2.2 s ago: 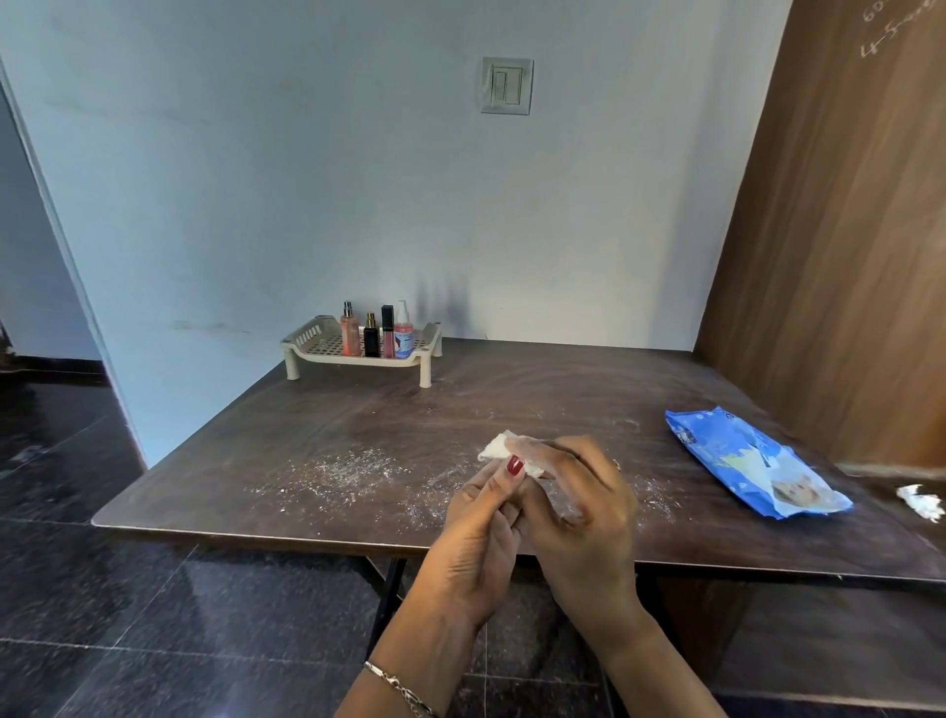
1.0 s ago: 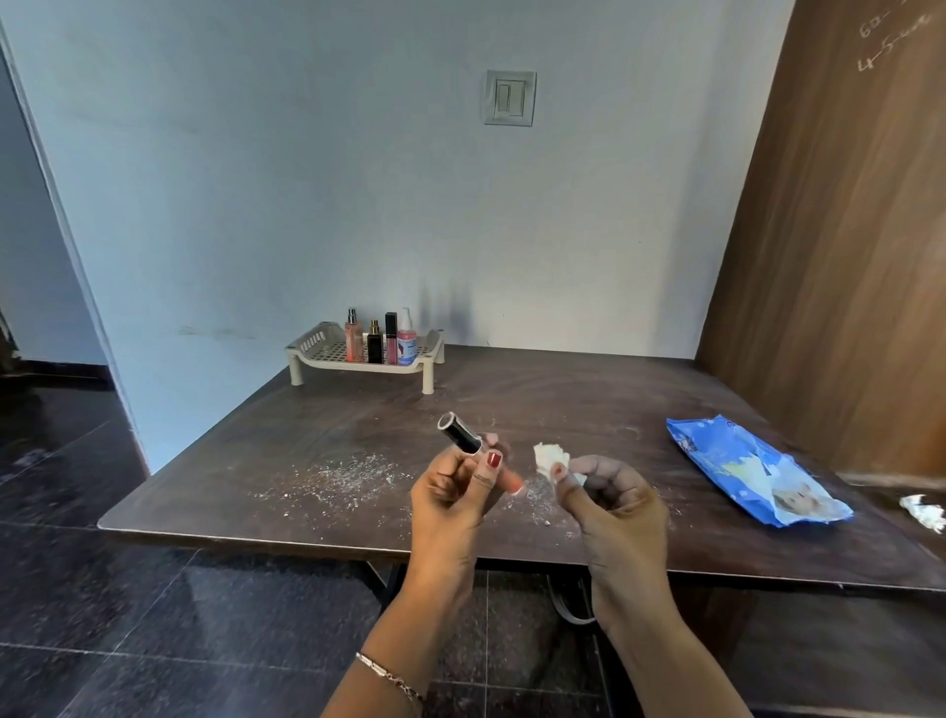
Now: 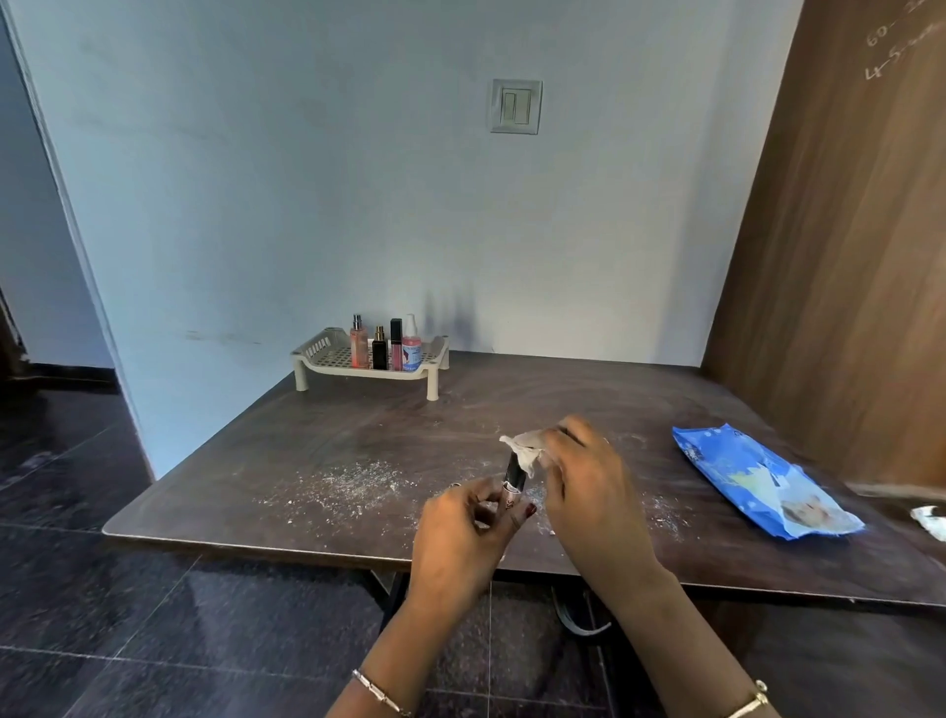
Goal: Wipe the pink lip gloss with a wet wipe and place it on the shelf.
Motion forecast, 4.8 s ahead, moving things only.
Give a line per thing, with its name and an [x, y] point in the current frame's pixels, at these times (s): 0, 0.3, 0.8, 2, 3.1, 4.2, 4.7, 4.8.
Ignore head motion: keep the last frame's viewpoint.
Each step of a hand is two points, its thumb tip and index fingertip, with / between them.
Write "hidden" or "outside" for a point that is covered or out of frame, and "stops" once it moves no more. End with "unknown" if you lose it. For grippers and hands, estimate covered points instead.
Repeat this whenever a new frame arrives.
pink lip gloss with black cap: [508, 496] [510, 499] [512, 496] [445, 464] [440, 462] [449, 478] [468, 466] [477, 467]
crumpled white wet wipe: [525, 449] [521, 451] [514, 468] [468, 486] [436, 436] [450, 497] [463, 441] [471, 418]
left hand: [535, 498]/[524, 512] [537, 501]/[524, 511] [534, 506]/[524, 514] [452, 456]/[465, 466] [457, 459]/[475, 452] [451, 478]/[462, 460] [473, 460]/[488, 446] [475, 453]/[494, 444]
right hand: [551, 463]/[527, 445] [531, 456]/[508, 445] [536, 488]/[517, 453] [490, 502]/[460, 472] [465, 463]/[438, 415] [477, 522]/[453, 497] [483, 457]/[468, 450] [494, 443]/[474, 421]

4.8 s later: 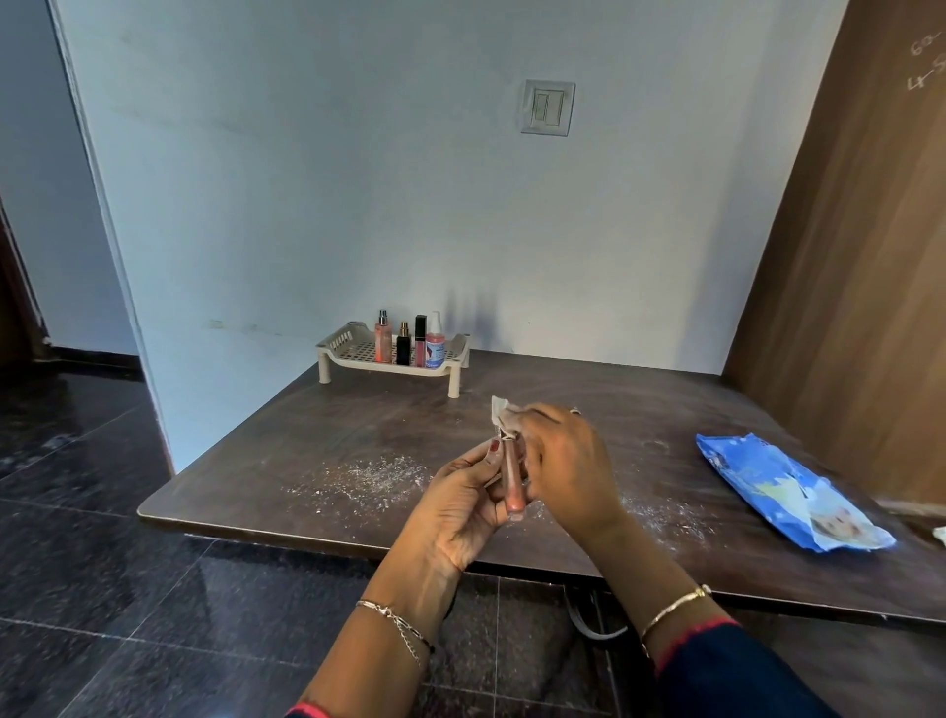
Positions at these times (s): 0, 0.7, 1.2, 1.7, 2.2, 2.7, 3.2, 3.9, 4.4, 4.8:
pink lip gloss with black cap: [510, 465] [481, 459] [479, 450] [495, 454] [479, 451] [487, 451] [484, 417] [467, 408] [391, 355] [358, 307]
crumpled white wet wipe: [504, 416] [479, 478] [482, 449] [492, 431] [485, 469] [481, 416] [504, 471] [485, 456] [426, 399] [434, 374]
left hand: [508, 451]/[528, 443] [478, 432]/[496, 423] [472, 426]/[493, 417] [493, 423]/[508, 416] [470, 417]/[490, 406] [485, 416]/[496, 404] [479, 391]/[480, 373] [482, 418]/[476, 397] [409, 367]/[403, 353] [367, 311]/[357, 306]
right hand: [526, 442]/[507, 420] [507, 497]/[484, 480] [503, 456]/[483, 455] [518, 443]/[490, 440] [509, 479]/[482, 480] [505, 432]/[483, 409] [500, 478]/[495, 469] [472, 456]/[467, 448] [415, 406]/[419, 403] [426, 377]/[434, 374]

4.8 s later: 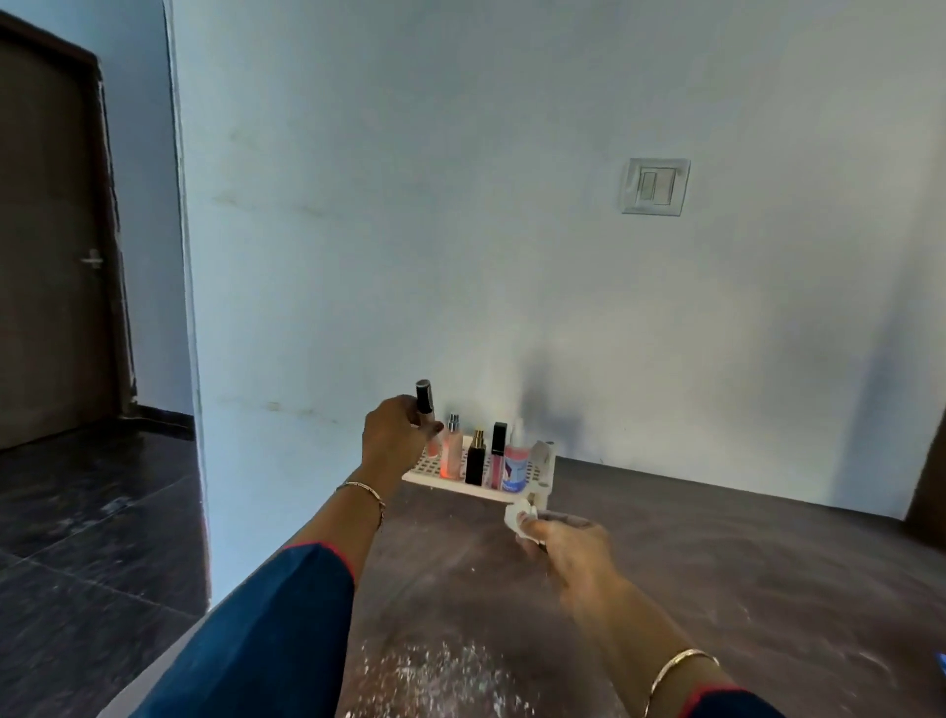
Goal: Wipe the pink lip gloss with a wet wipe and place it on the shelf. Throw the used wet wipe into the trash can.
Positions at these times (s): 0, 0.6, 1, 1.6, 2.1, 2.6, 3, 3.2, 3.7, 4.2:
pink lip gloss with black cap: [429, 417] [422, 440] [426, 441] [426, 440] [426, 440] [426, 440] hidden hidden hidden hidden
crumpled white wet wipe: [522, 517] [501, 514] [501, 516] [506, 512] [532, 545] outside outside hidden outside outside
left hand: [438, 421]/[426, 413] [430, 443]/[419, 437] [434, 446]/[424, 440] [425, 447]/[409, 427] [490, 506]/[486, 504] outside unknown
right hand: [512, 521]/[522, 516] [498, 518]/[505, 511] [499, 519]/[507, 512] [503, 515]/[510, 508] [539, 560]/[553, 552] outside unknown

